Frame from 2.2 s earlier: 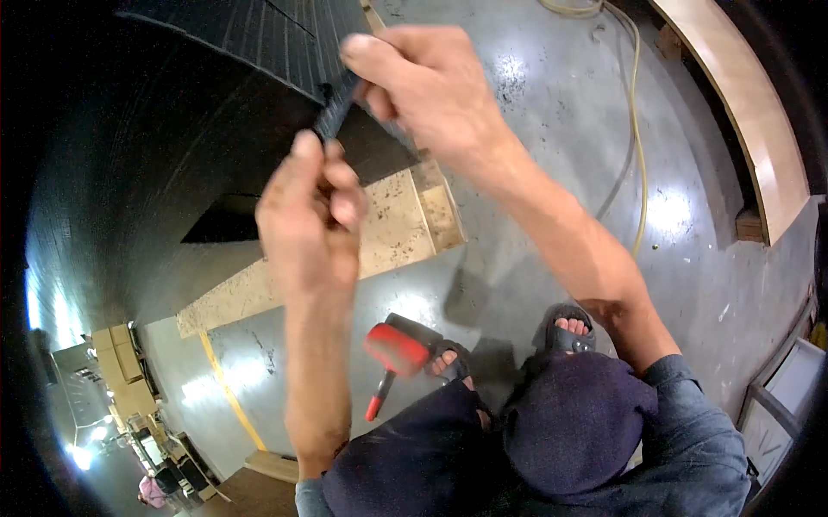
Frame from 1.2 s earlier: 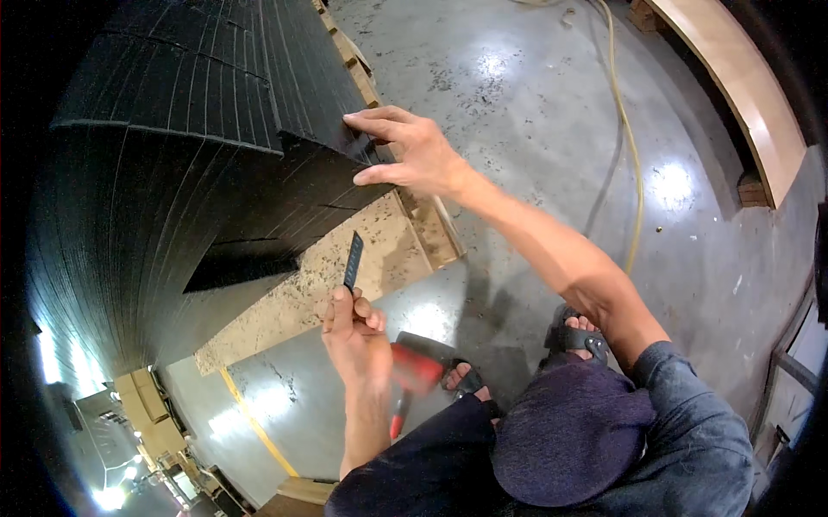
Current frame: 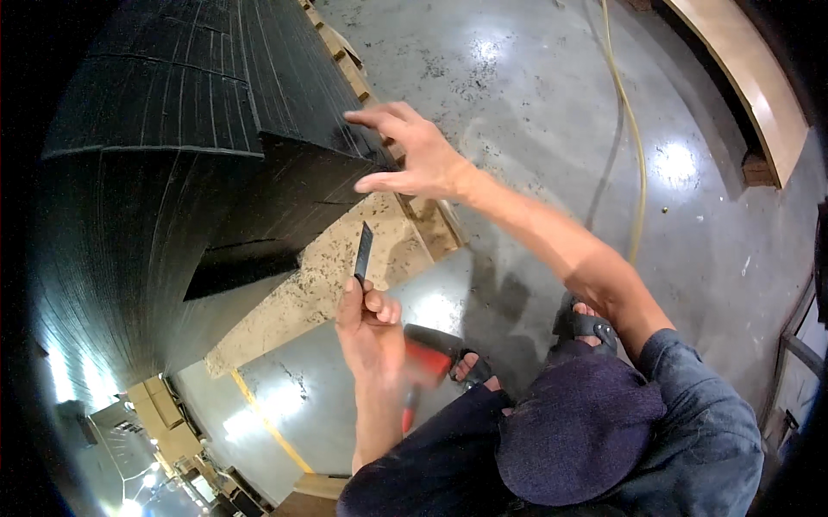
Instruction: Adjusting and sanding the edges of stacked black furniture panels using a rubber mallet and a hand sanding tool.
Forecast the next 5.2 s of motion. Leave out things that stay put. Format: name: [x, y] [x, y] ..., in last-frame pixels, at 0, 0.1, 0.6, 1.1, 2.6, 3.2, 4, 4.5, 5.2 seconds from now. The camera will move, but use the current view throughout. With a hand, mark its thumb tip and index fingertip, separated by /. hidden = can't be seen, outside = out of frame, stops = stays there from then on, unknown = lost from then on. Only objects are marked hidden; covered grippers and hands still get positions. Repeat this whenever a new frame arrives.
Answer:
dark snap-off utility knife blade: [364, 252] [363, 254] [363, 254] [368, 255] [299, 191] [264, 176] [275, 174] [274, 176] [288, 175]
left hand: [344, 282]/[363, 289] [343, 283]/[362, 290] [345, 283]/[363, 290] [348, 280]/[367, 289] [273, 231]/[297, 244] [244, 194]/[270, 203] [261, 192]/[281, 204] [259, 196]/[282, 204] [267, 197]/[292, 209]
right hand: [362, 186]/[352, 115] [347, 177]/[337, 105] [330, 162]/[324, 111] [289, 167]/[285, 88] [311, 141]/[325, 138] [268, 115]/[292, 140] [283, 113]/[319, 143] [287, 113]/[327, 137] [289, 110]/[326, 143]

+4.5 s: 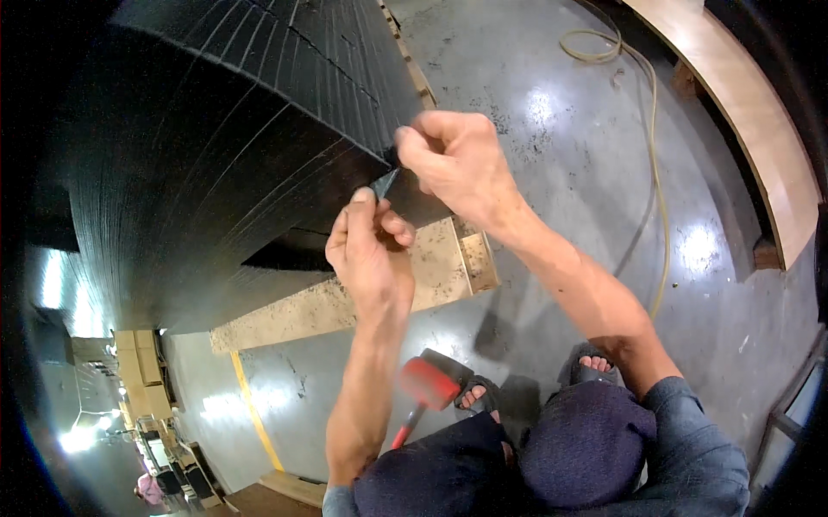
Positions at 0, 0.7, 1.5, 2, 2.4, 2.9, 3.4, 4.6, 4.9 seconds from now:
dark snap-off utility knife blade: [383, 185] [397, 188] [433, 201] [455, 227] [462, 221] [465, 218] [463, 221] [449, 220] [446, 210]
left hand: [363, 196]/[380, 209] [371, 199]/[389, 215] [408, 210]/[419, 226] [432, 226]/[441, 240] [444, 224]/[450, 232] [457, 229]/[465, 239] [459, 234]/[468, 242] [432, 222]/[437, 237] [427, 219]/[437, 235]
right hand: [411, 141]/[433, 169] [414, 139]/[434, 173] [447, 168]/[455, 196] [470, 206]/[474, 227] [479, 205]/[479, 225] [476, 196]/[478, 214] [470, 198]/[476, 215] [465, 198]/[468, 214] [463, 188]/[464, 207]

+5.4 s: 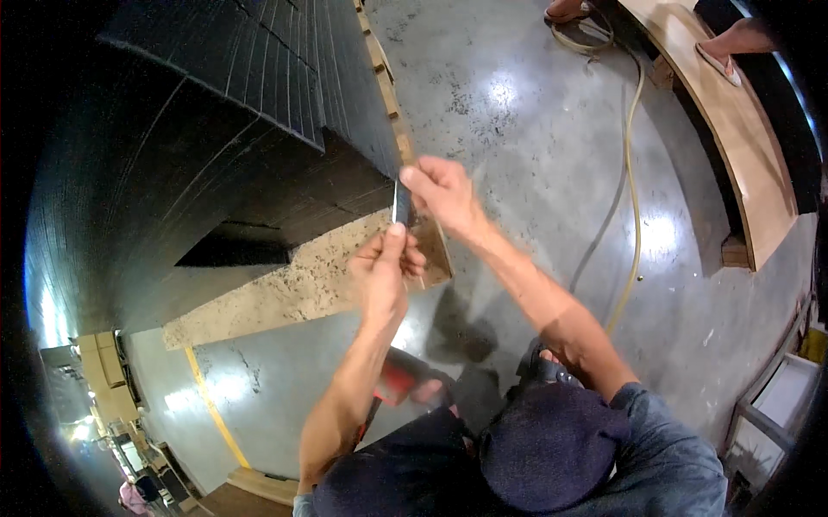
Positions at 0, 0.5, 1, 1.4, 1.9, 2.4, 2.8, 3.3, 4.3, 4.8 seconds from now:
dark snap-off utility knife blade: [401, 203] [409, 211] [393, 201] [335, 267] [337, 269] [352, 270] [364, 269] [353, 194] [338, 170] [344, 169]
left hand: [396, 224]/[410, 241] [395, 219]/[402, 240] [371, 202]/[374, 222] [325, 290]/[343, 305] [327, 300]/[348, 315] [339, 300]/[360, 316] [352, 297]/[369, 312] [329, 229]/[352, 254] [326, 202]/[361, 220] [331, 207]/[371, 221]
right hand: [404, 170]/[416, 192] [417, 188]/[426, 208] [418, 183]/[418, 205] [405, 149]/[414, 88] [357, 192]/[383, 92] [337, 155]/[340, 83] [340, 132]/[338, 84] [373, 131]/[378, 161] [342, 105]/[366, 141] [345, 109]/[371, 144]

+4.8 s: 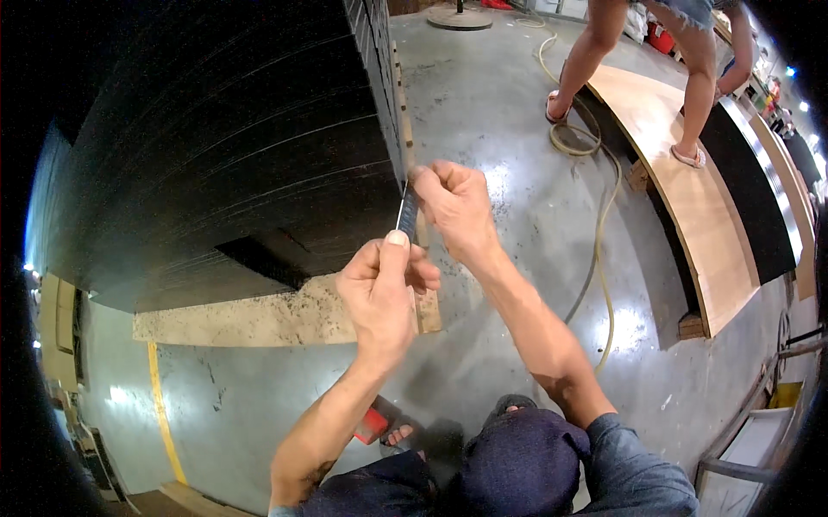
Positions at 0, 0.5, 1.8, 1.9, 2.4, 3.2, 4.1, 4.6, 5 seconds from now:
dark snap-off utility knife blade: [408, 212] [409, 213] [368, 278] [369, 280] [365, 279] [354, 281] [368, 281] [376, 281] [407, 257]
left hand: [397, 234]/[419, 253] [399, 234]/[421, 253] [356, 304]/[369, 319] [357, 303]/[370, 319] [351, 305]/[365, 320] [344, 304]/[357, 322] [354, 296]/[363, 316] [359, 305]/[371, 321] [380, 272]/[386, 293]
right hand: [415, 171]/[427, 201] [416, 169]/[427, 201] [401, 211]/[418, 161] [392, 212]/[412, 157] [400, 226]/[412, 176] [399, 265]/[440, 192] [399, 237]/[403, 193] [408, 226]/[416, 196] [438, 231]/[428, 253]

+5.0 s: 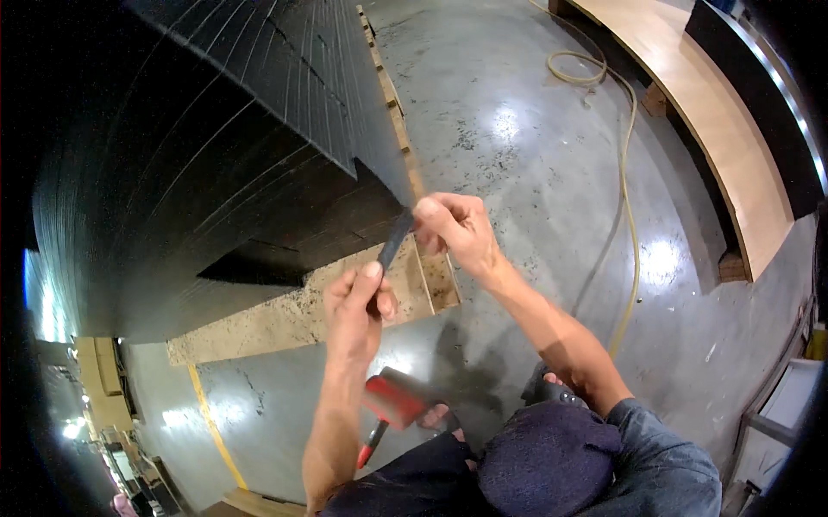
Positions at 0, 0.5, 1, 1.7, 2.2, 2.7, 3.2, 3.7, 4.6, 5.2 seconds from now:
dark snap-off utility knife blade: [395, 239] [375, 202] [390, 217] [388, 215] [411, 238] [411, 235] [415, 239] [404, 229] [390, 229] [420, 235]
left hand: [367, 263]/[379, 284] [346, 208]/[354, 231] [366, 223]/[376, 243] [370, 240]/[386, 263] [396, 240]/[396, 259] [397, 236]/[397, 250] [396, 239]/[397, 253] [384, 231]/[386, 245] [368, 237]/[375, 249] [419, 252]/[426, 265]
right hand: [423, 202]/[420, 228] [401, 170]/[404, 209] [409, 187]/[413, 220] [398, 170]/[410, 206] [431, 216]/[430, 240] [434, 220]/[432, 242] [436, 220]/[433, 243] [429, 207]/[425, 231] [414, 200]/[417, 228] [418, 202]/[426, 225]

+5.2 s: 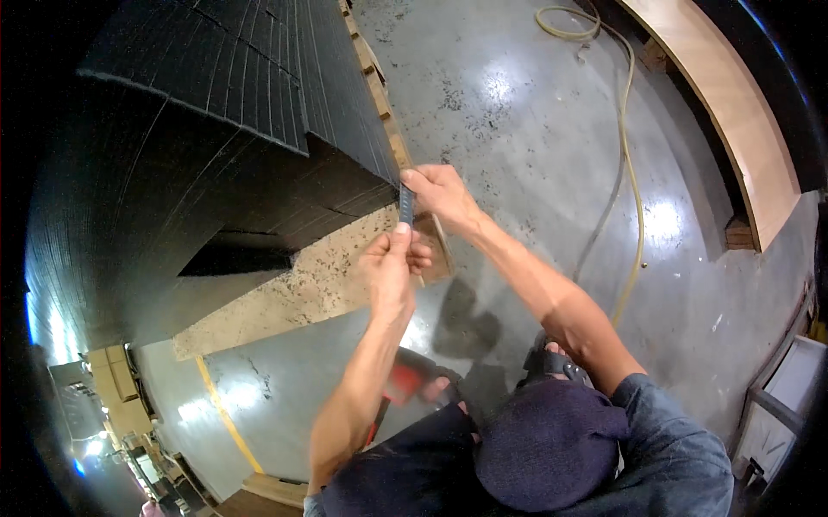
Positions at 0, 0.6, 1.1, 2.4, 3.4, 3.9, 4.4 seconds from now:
dark snap-off utility knife blade: [406, 204] [407, 211] [401, 216] [351, 279] [399, 203] [390, 199] [390, 197]
left hand: [405, 223]/[414, 235] [400, 226]/[407, 242] [393, 234]/[398, 249] [350, 306]/[365, 315] [382, 212]/[385, 225] [369, 203]/[376, 217] [374, 205]/[380, 222]
right hand: [401, 170]/[412, 193] [410, 182]/[422, 201] [414, 191]/[420, 209] [410, 186]/[405, 158] [417, 186]/[417, 202] [409, 178]/[411, 196] [407, 178]/[411, 191]

